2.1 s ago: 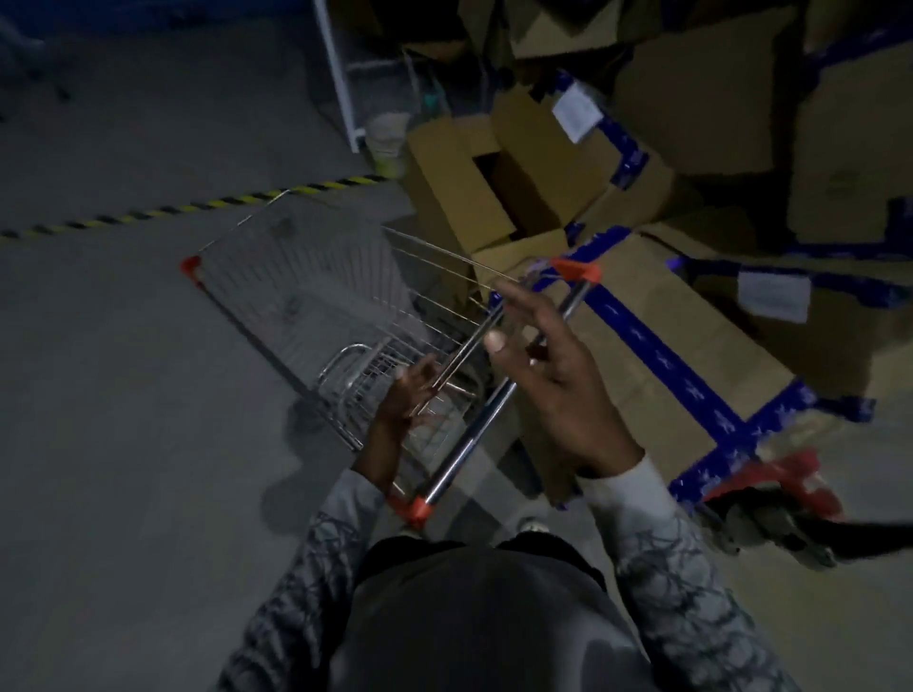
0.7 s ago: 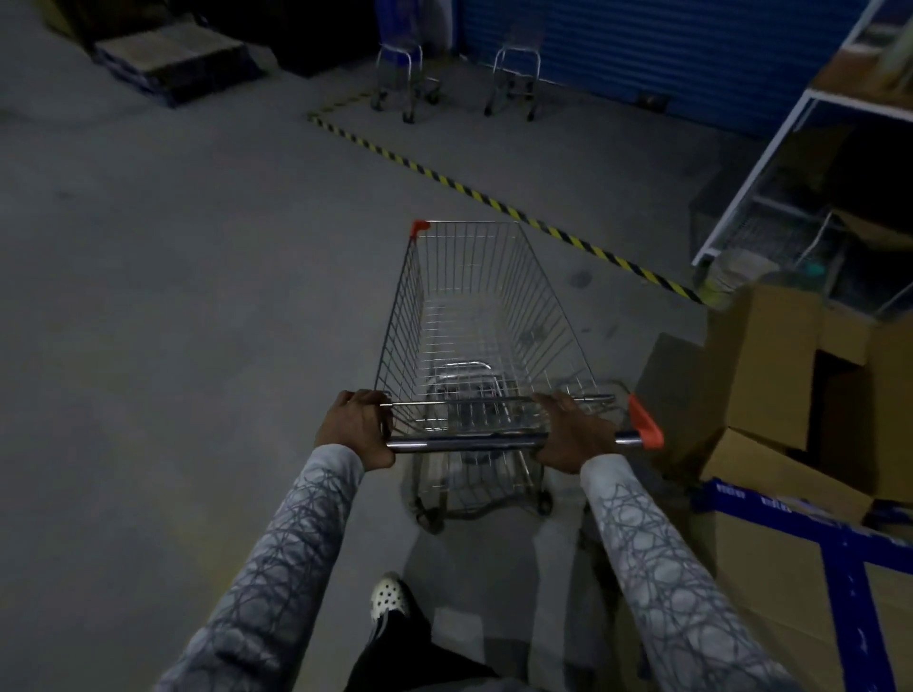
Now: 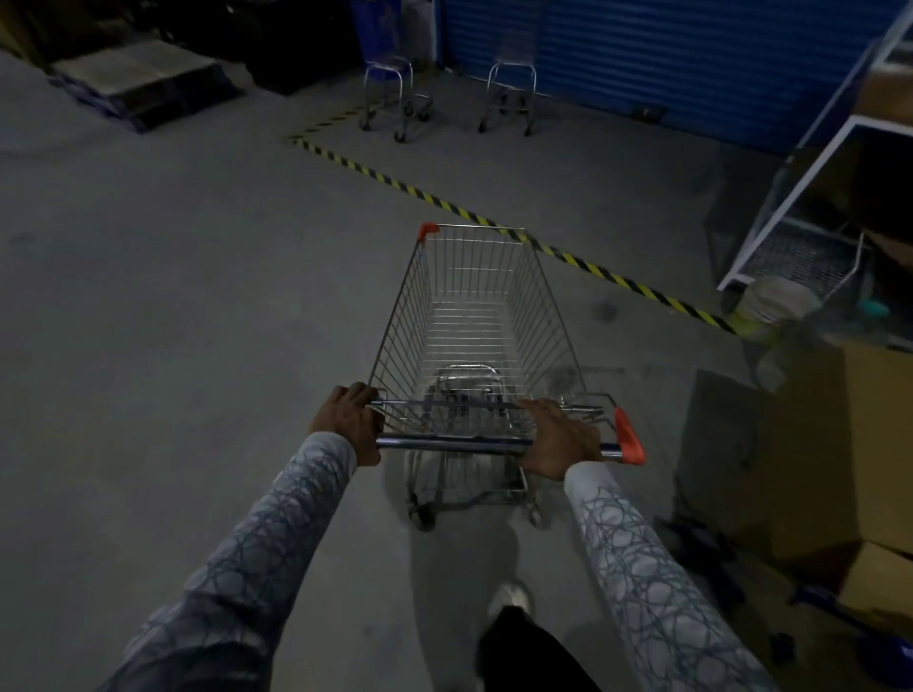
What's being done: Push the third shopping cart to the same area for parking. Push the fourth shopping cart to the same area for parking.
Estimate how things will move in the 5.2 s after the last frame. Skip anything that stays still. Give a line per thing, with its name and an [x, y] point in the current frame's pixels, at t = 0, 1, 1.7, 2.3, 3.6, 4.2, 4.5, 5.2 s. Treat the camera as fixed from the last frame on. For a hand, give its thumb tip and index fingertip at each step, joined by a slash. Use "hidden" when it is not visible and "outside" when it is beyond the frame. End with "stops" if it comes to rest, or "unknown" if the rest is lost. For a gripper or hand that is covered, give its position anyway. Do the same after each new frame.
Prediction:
wire shopping cart with orange corners: [474, 350] [413, 164] [428, 96] [449, 58] outside outside hidden hidden
left hand: [373, 453]/[377, 428] [332, 198]/[327, 175] [366, 112]/[367, 97] [403, 72]/[406, 67] [462, 32]/[472, 14] [457, 39]/[479, 24] [348, 47]/[361, 33] [130, 69]/[99, 58]
right hand: [510, 464]/[521, 399] [399, 210]/[422, 188] [408, 128]/[433, 115] [428, 86]/[453, 78] [499, 30]/[514, 23] [444, 33]/[453, 37] [316, 44]/[309, 47] [109, 48]/[90, 48]

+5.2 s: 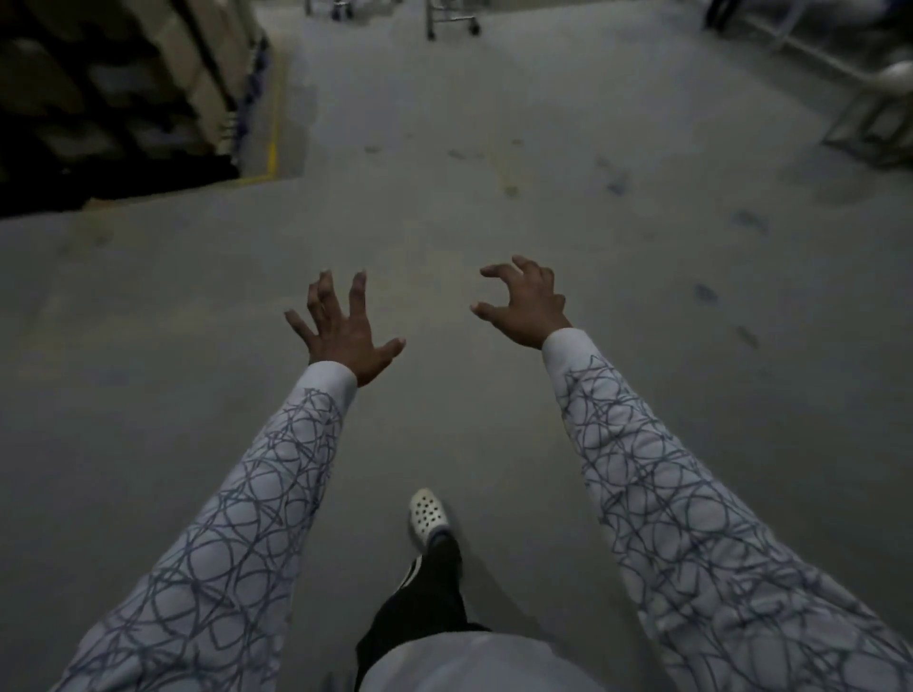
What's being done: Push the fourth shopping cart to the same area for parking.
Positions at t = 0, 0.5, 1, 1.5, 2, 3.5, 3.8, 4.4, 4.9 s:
left hand: [403, 340]/[357, 275] [491, 188]/[472, 138] [554, 111]/[538, 77] [576, 64]/[561, 42] [582, 12]/outside outside outside outside outside
right hand: [474, 308]/[485, 276] [549, 166]/[563, 152] [600, 106]/[609, 99] [621, 59]/[628, 55] [613, 10]/[617, 7] outside outside outside outside

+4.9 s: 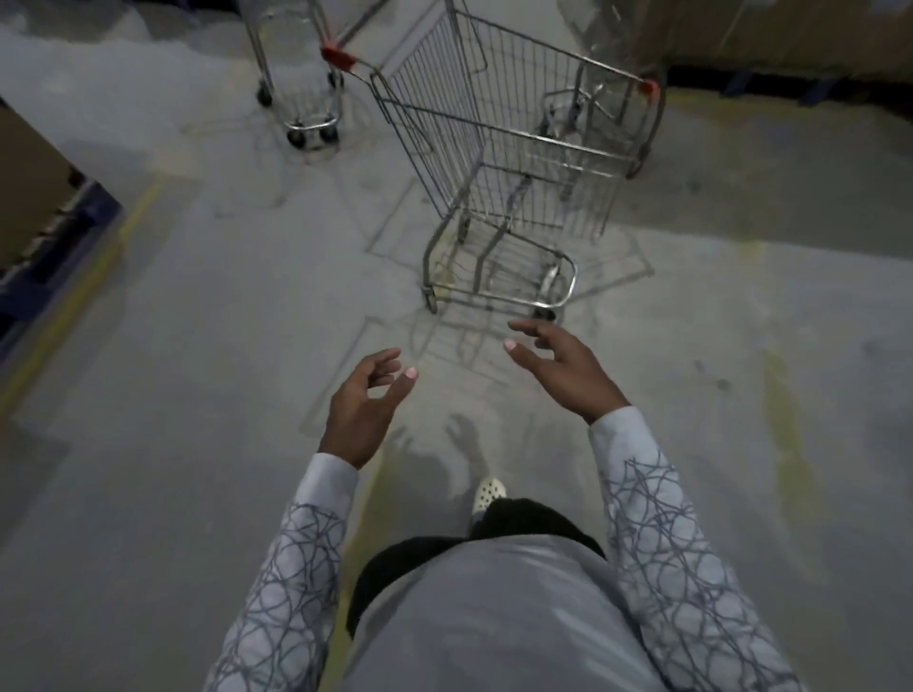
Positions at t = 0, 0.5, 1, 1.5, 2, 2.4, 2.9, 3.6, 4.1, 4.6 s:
wire shopping cart with orange corners and taped handle: [511, 164] [511, 164] [511, 164] [511, 164] outside outside [452, 5] [441, 34] [469, 112] [544, 228]
left hand: [410, 372]/[400, 355] [279, 183]/[276, 177] outside outside outside outside outside/[468, 15] [468, 32]/[491, 54] [504, 105]/[526, 129] [578, 202]/[596, 230]
right hand: [508, 342]/[507, 324] [359, 112]/[367, 108] outside/[362, 7] outside outside/[404, 15] [391, 22]/[400, 52] [393, 15]/[393, 41] [388, 25]/[386, 47] [416, 93]/[409, 115] [475, 195]/[464, 222]

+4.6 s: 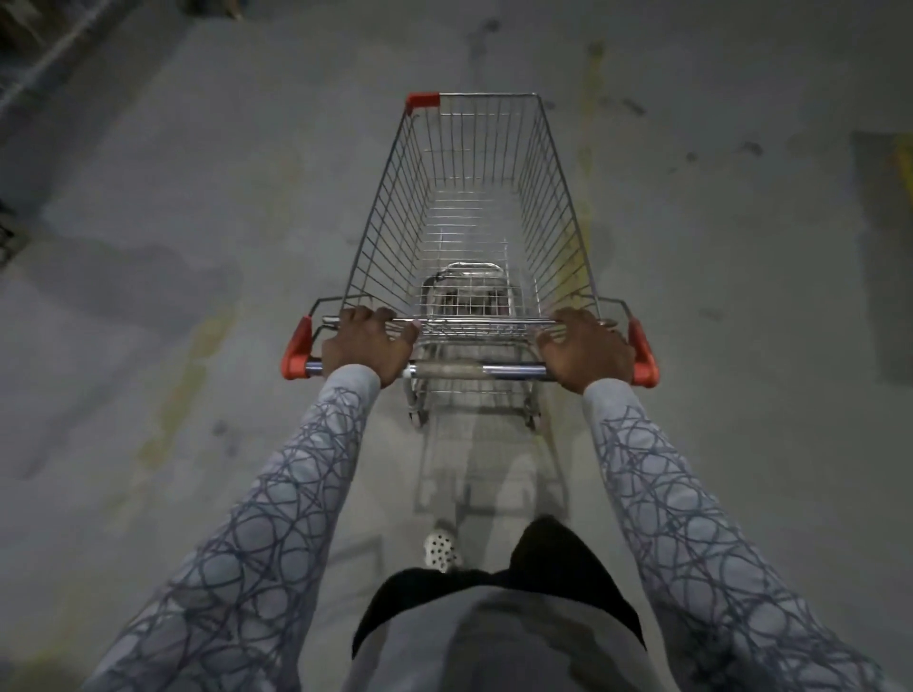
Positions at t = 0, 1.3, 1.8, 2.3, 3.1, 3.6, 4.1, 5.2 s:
wire shopping cart with orange corners and taped handle: [468, 250] outside outside outside outside outside outside outside
left hand: [412, 323]/[391, 316] outside outside outside outside outside outside outside
right hand: [543, 331]/[552, 314] outside outside outside outside outside outside outside

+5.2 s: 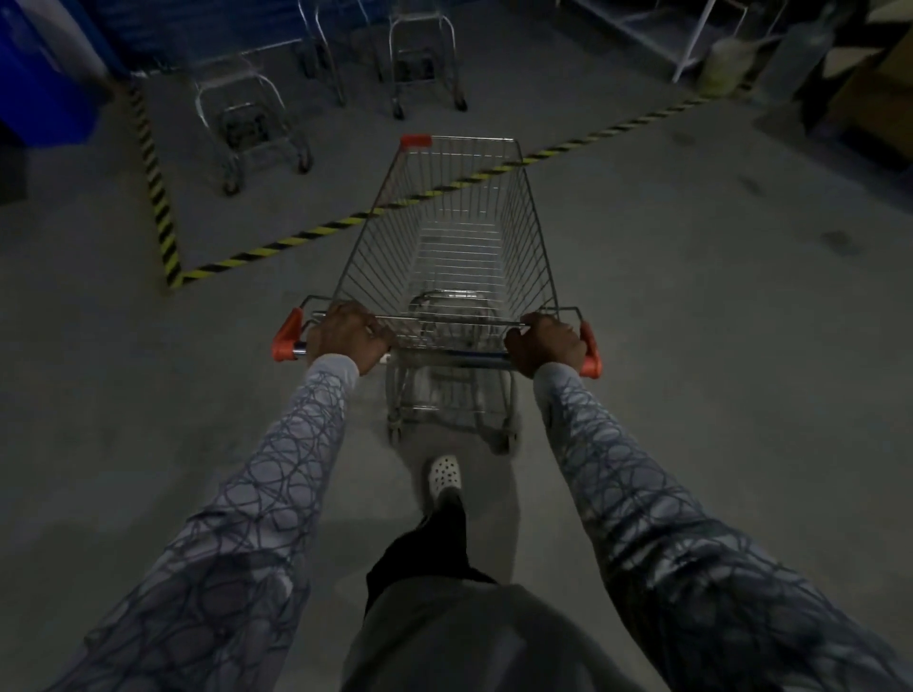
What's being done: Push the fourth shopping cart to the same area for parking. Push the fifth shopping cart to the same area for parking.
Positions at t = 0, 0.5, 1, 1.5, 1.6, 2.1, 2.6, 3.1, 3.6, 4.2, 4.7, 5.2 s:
wire shopping cart with orange corners and taped handle: [454, 264] [482, 96] [513, 3] outside outside outside outside outside hidden hidden hidden hidden
left hand: [379, 328]/[371, 327] [426, 166]/[418, 174] [466, 52]/[458, 67] outside outside outside outside outside outside outside outside outside
right hand: [512, 331]/[522, 326] [525, 151]/[532, 154] [548, 46]/[552, 54] outside outside outside outside outside outside outside outside outside

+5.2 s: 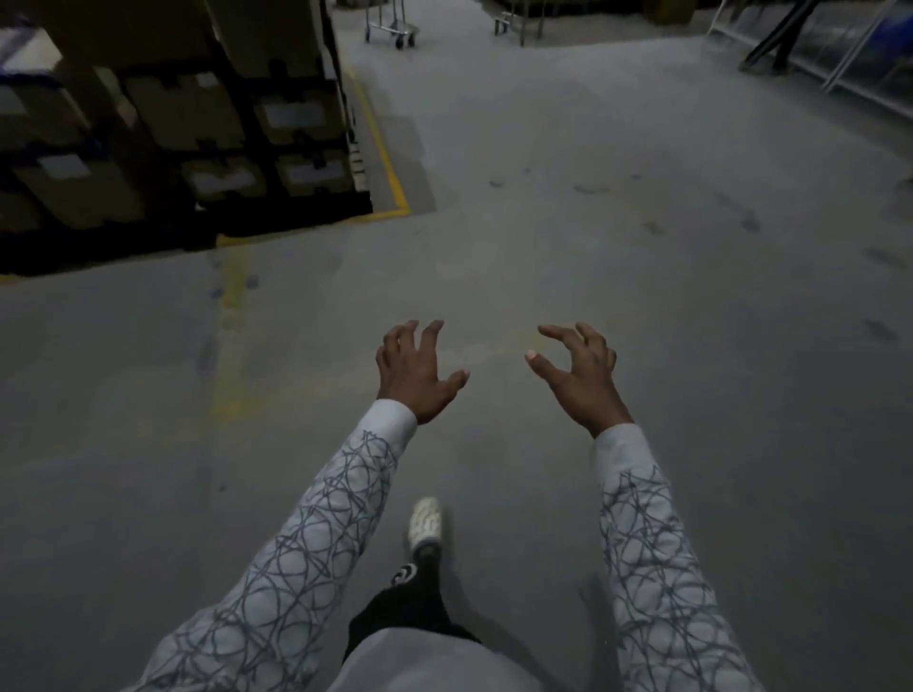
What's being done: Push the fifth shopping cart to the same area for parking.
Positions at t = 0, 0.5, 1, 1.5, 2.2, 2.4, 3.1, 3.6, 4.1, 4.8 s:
left hand: [465, 370]/[437, 322] [541, 203]/[522, 175] [584, 136]/[568, 121] [578, 84]/[560, 83] outside outside outside outside outside outside
right hand: [529, 355]/[538, 332] [570, 191]/[576, 182] [598, 123]/[602, 117] [594, 78]/[594, 73] [607, 43]/[607, 45] [607, 46]/[607, 50] outside outside outside outside

